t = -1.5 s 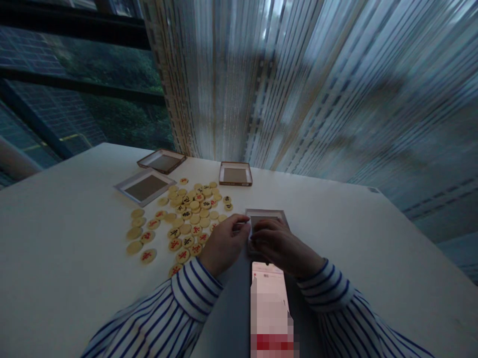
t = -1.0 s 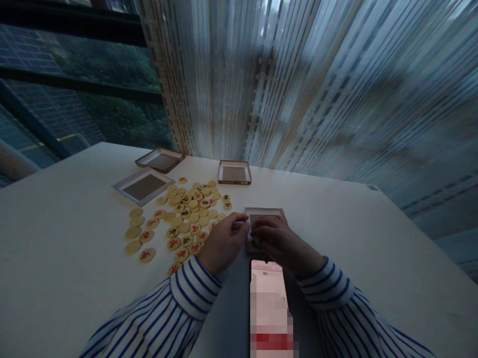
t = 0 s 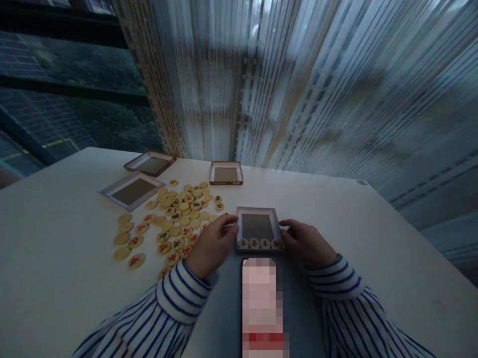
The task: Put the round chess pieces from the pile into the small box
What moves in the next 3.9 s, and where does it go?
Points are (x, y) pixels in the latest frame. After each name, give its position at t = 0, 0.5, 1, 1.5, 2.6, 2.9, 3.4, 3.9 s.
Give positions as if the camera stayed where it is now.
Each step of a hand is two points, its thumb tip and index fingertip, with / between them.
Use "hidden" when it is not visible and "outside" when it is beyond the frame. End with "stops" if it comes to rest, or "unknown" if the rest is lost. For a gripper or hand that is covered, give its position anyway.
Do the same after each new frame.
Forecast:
left hand: (240, 226)/(240, 220) (236, 220)/(238, 225) (241, 234)/(243, 230) (216, 239)/(219, 223) (129, 181)/(145, 179) (148, 197)/(154, 190) (162, 205)/(171, 199) (164, 204)/(171, 201)
right hand: (281, 230)/(275, 226) (289, 219)/(288, 225) (283, 220)/(280, 219) (274, 227)/(276, 213) (240, 231)/(243, 202) (218, 224)/(219, 203) (194, 212)/(192, 203) (182, 212)/(183, 205)

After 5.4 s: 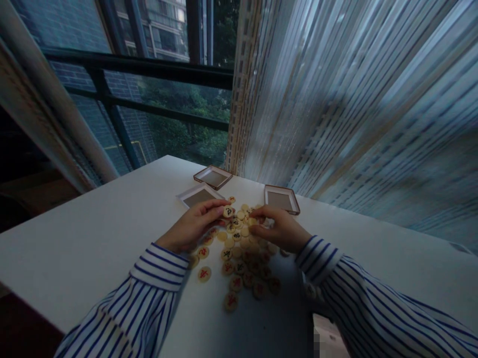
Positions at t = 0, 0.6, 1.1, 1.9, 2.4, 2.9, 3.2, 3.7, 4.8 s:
round wooden chess piece with black character: (252, 221) (276, 235) (273, 245) (275, 250) (286, 256) (309, 261) (309, 260) (330, 255) (308, 276)
round wooden chess piece with black character: (229, 212) (224, 234) (215, 256) (215, 260) stops
left hand: (225, 209)/(231, 204) (224, 241)/(223, 230) (215, 260)/(215, 257) (215, 254)/(217, 244) (273, 254)/(272, 246) (306, 255)/(303, 254) (304, 257)/(300, 257) (283, 235)/(276, 236) (282, 240)/(276, 236)
right hand: (251, 229)/(248, 220) (276, 241)/(275, 232) (276, 249)/(278, 245) (277, 257)/(273, 248) (290, 265)/(286, 253) (313, 272)/(309, 253) (308, 271)/(302, 254) (331, 263)/(326, 253) (310, 277)/(306, 277)

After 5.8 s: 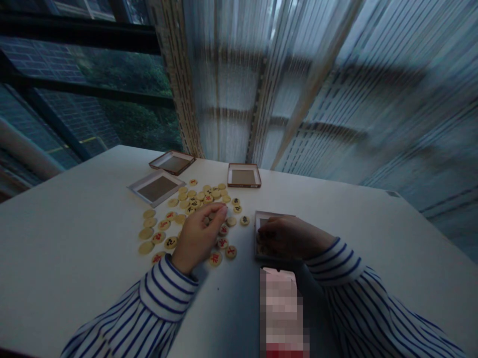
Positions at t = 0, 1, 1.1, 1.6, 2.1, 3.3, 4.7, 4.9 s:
round wooden chess piece with black character: hidden hidden hidden (196, 243) (196, 243) (196, 242) (194, 232) (196, 233)
left hand: (226, 209)/(228, 208) (207, 198)/(213, 199) (203, 196)/(210, 198) (182, 202)/(186, 202) (189, 237)/(194, 233) (197, 246)/(201, 236) (194, 236)/(199, 226) (196, 237)/(200, 226)
right hand: (268, 240)/(262, 242) (265, 238)/(260, 234) (265, 238)/(259, 235) (264, 240)/(255, 234) (250, 240)/(241, 232) (241, 250)/(231, 243) stops

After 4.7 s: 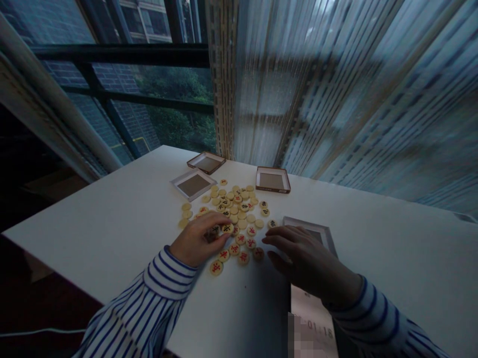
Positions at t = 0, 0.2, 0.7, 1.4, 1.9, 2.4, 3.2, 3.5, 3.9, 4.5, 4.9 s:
round wooden chess piece with black character: (228, 229) (230, 230) (239, 230) (314, 242) (315, 251) (316, 254) (320, 244) (310, 244) (305, 245) stops
left hand: (228, 232)/(232, 223) (230, 234)/(234, 224) (238, 233)/(236, 225) (315, 247)/(312, 234) (314, 260)/(310, 237) (313, 257)/(313, 250) (290, 236)/(292, 235) (289, 236)/(294, 238) stops
right hand: (271, 254)/(261, 245) (272, 253)/(261, 244) (275, 251)/(264, 242) (330, 260)/(323, 246) (321, 263)/(314, 247) (315, 263)/(318, 254) (319, 251)/(317, 241) (309, 250)/(306, 241) (304, 247)/(301, 244) (304, 248)/(302, 247) (304, 248)/(303, 250)

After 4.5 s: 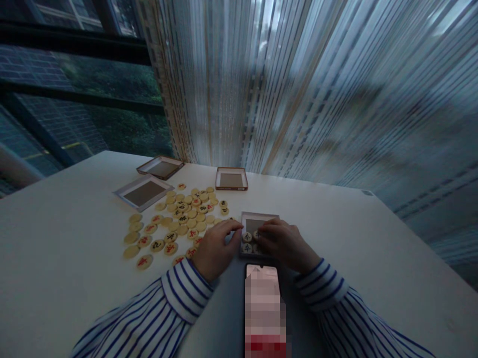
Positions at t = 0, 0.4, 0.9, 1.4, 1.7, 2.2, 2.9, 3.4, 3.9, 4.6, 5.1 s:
right hand: (258, 237)/(257, 237) (257, 237)/(257, 239) (261, 238)/(256, 238) (261, 239)/(256, 238) (261, 239)/(256, 238) (261, 238)/(257, 237) (262, 238)/(256, 237) (269, 228)/(262, 227) (283, 231)/(279, 226) (283, 232)/(278, 227) (291, 225)/(287, 222)

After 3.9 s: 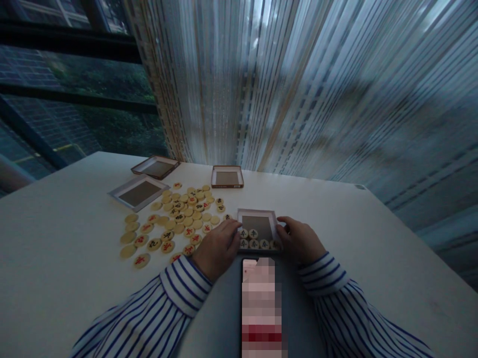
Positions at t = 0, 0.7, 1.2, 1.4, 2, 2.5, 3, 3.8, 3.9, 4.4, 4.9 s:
round wooden chess piece with black character: (167, 237) (167, 237) (167, 237) (167, 237) (167, 237) (167, 235) (166, 234) (171, 225) (175, 224) (206, 233) (245, 232)
left hand: (237, 233)/(244, 227) (238, 232)/(247, 226) (235, 230)/(243, 223) (229, 238)/(236, 232) (170, 283)/(177, 280) (145, 252)/(150, 242) (169, 235)/(163, 232) (171, 229)/(172, 214) (176, 231)/(177, 213) (200, 227)/(202, 223) (240, 225)/(245, 229)
right hand: (278, 226)/(275, 221) (279, 227)/(274, 222) (285, 220)/(283, 217) (288, 220)/(284, 221) (244, 238)/(245, 242) (210, 246)/(207, 244) (201, 245)/(199, 241) (212, 237)/(207, 235) (213, 236)/(208, 235) (211, 244)/(208, 227) (247, 243)/(243, 228)

